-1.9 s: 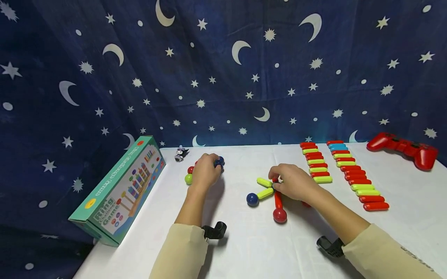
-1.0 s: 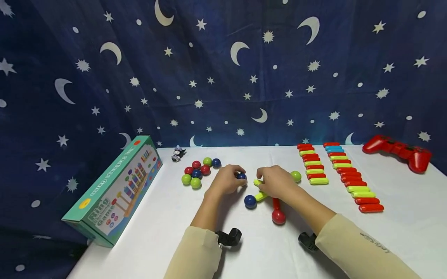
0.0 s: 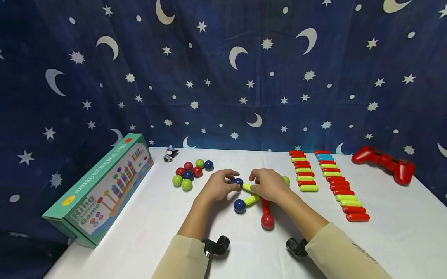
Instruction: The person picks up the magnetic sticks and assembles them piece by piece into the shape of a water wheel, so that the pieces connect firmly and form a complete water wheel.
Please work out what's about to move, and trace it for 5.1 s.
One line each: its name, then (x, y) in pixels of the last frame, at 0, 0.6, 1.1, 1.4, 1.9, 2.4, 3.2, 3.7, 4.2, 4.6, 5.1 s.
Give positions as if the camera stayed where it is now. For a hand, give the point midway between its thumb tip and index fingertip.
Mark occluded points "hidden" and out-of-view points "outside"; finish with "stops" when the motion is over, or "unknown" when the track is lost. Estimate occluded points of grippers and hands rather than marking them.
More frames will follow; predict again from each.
blue magnetic ball: (238, 184) (238, 184) (235, 195) (237, 200) (237, 201) (236, 202) (236, 201) (236, 202) hidden hidden hidden
blue magnetic ball: (209, 165) (210, 164) (222, 168) (234, 176) (239, 179) (238, 180) (239, 180) (239, 181) (238, 178) (238, 177) (229, 183)
lime green magnetic stick: (309, 188) (309, 188) (309, 188) (309, 188) (309, 188) (309, 188) (309, 188) (309, 188) (308, 191) (302, 192) (287, 191)
left hand: (240, 181) (211, 161) (223, 169) (236, 175) (240, 178) (241, 179) (239, 180) (244, 175) (267, 194) (267, 192) (262, 191)
right hand: (253, 187) (265, 194) (264, 194) (260, 188) (251, 186) (250, 187) (273, 181) (307, 192) (310, 197) (303, 195) (289, 190)

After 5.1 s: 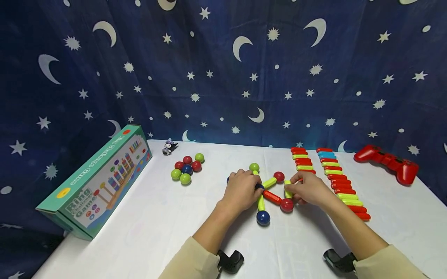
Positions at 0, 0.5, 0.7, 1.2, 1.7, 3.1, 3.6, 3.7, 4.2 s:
blue magnetic ball: hidden (242, 217) (242, 219) (243, 220) (270, 223) (277, 220) (282, 213) (284, 205) (280, 189)
blue magnetic ball: (229, 180) hidden hidden hidden (239, 218) (246, 223) (251, 225) (259, 225) (276, 219)
lime green magnetic stick: (288, 189) (281, 188) (280, 188) (280, 188) (255, 175) (251, 175) hidden hidden hidden
red magnetic stick: hidden hidden hidden (302, 183) (301, 189) (270, 183) (266, 181) (259, 179) hidden
lime green magnetic stick: (304, 177) (304, 177) (304, 177) (304, 177) (304, 177) (304, 177) (304, 179) (304, 179) (301, 186)
left hand: (262, 188) (263, 194) (264, 195) (265, 196) (260, 194) stops
right hand: (290, 188) (283, 188) (282, 188) (305, 181) (307, 194) (274, 182) (309, 182) (308, 184) (301, 184)

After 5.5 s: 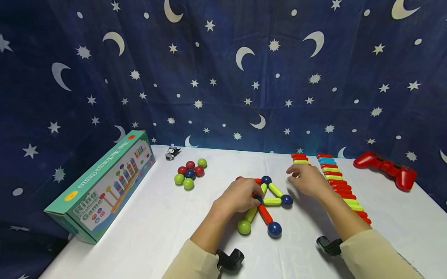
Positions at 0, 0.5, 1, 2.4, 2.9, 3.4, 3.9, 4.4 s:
blue magnetic ball: (286, 201) (273, 180) (274, 180) (265, 177) (265, 177) (262, 175) (251, 175) (243, 177)
blue magnetic ball: (275, 229) (288, 207) (290, 208) hidden (289, 191) (287, 189) (277, 180) (269, 177)
lime green magnetic stick: hidden hidden hidden (250, 218) (250, 218) (253, 218) (262, 221) (269, 221)
red magnetic stick: (256, 181) hidden hidden hidden hidden hidden hidden (246, 216)
lime green magnetic stick: (276, 190) (260, 178) (261, 178) (258, 178) hidden hidden hidden hidden
red magnetic stick: (305, 178) (304, 178) (305, 184) (274, 182) (278, 184) (275, 182) (265, 177) (260, 177)
lime green magnetic stick: (304, 173) (304, 173) (304, 173) (304, 173) (303, 174) (304, 176) (300, 178) (285, 183)
right hand: (290, 180) (307, 183) (307, 189) (276, 183) (306, 174) (310, 182) (301, 181) (285, 183)

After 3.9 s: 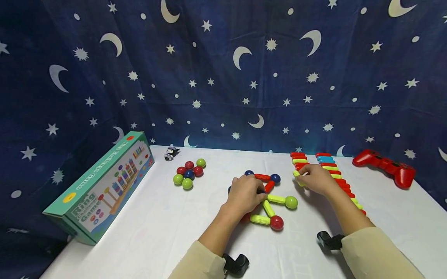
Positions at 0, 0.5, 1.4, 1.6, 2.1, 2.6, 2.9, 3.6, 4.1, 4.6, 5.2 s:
blue magnetic ball: (249, 174) (242, 176) (242, 177) (242, 177) (234, 184) (231, 188) (231, 194) stops
blue magnetic ball: (275, 179) (268, 176) (267, 176) (267, 176) (256, 174) (252, 175) (248, 176) stops
lime green magnetic stick: (261, 220) (268, 221) (267, 221) (267, 220) (278, 217) (282, 214) stops
red magnetic stick: hidden (245, 216) hidden hidden (253, 218) (257, 221) stops
red magnetic stick: (262, 177) (257, 176) (256, 177) (256, 177) hidden hidden hidden hidden (237, 185) stops
lime green magnetic stick: (298, 177) (283, 182) (277, 184) (276, 184) (269, 179) (264, 179) (261, 178) (261, 179) hidden hidden hidden
red magnetic stick: (298, 168) (298, 168) (299, 169) (299, 170) (297, 178) (286, 186) (285, 190) (282, 191) stops
right hand: (299, 180) (284, 183) (302, 172) (304, 176) (299, 181) (288, 187) (285, 190) stops

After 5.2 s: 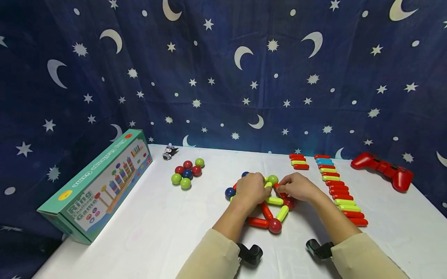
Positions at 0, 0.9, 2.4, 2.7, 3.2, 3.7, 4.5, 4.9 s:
red magnetic stick: (301, 167) (301, 167) (301, 167) (301, 167) (301, 167) (301, 167) (300, 173) (279, 169)
left hand: (266, 189) (256, 190) (249, 174) (250, 174) (249, 174) (244, 179) (242, 183) (242, 183)
right hand: (281, 191) (280, 190) (255, 187) (255, 186) (273, 179) (280, 180) (305, 179) (279, 171)

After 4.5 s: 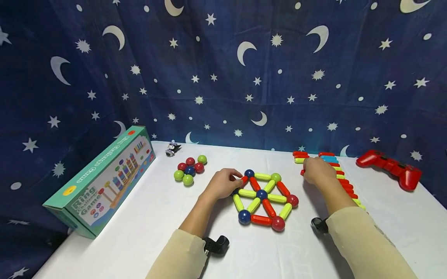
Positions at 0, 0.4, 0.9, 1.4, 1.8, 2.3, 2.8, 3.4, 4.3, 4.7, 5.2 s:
magnetic stick and ball wheel: (262, 195) (261, 194) (262, 195) (262, 195) (262, 190) (262, 185) stops
lime green magnetic stick: (286, 211) (286, 211) (285, 211) (285, 211) (285, 205) (286, 198) stops
red magnetic stick: (261, 220) (261, 220) (261, 220) (262, 220) (263, 215) (264, 207) stops
lime green magnetic stick: (238, 203) (238, 203) (238, 203) (238, 202) (240, 199) (241, 193) (241, 193) (241, 193) (243, 197) stops
lime green magnetic stick: (263, 177) (263, 176) (259, 176) (262, 176) (262, 172) (261, 168) (261, 167) (261, 168) hidden hidden hidden
red magnetic stick: (283, 189) (283, 189) (282, 187) (282, 185) (281, 184) (280, 178) stops
red magnetic stick: (303, 171) (282, 167) (265, 185) (264, 186) (264, 181) (264, 176) stops
lime green magnetic ball: (188, 180) (188, 180) (188, 180) (188, 180) (188, 180) (188, 180) (191, 180) (247, 164) (265, 165) stops
lime green magnetic stick: (300, 160) (300, 160) (300, 160) (300, 160) (300, 160) (300, 160) (300, 160) (300, 160) (302, 160) (300, 162) (288, 154)
left hand: (244, 181) (244, 181) (244, 181) (241, 181) (239, 182) (229, 173) (193, 179) (247, 162) (268, 164) stops
right hand: (309, 177) (282, 169) (263, 187) (279, 190) (290, 195) (290, 188) (290, 187) (275, 177) (306, 160) (306, 166) (291, 161)

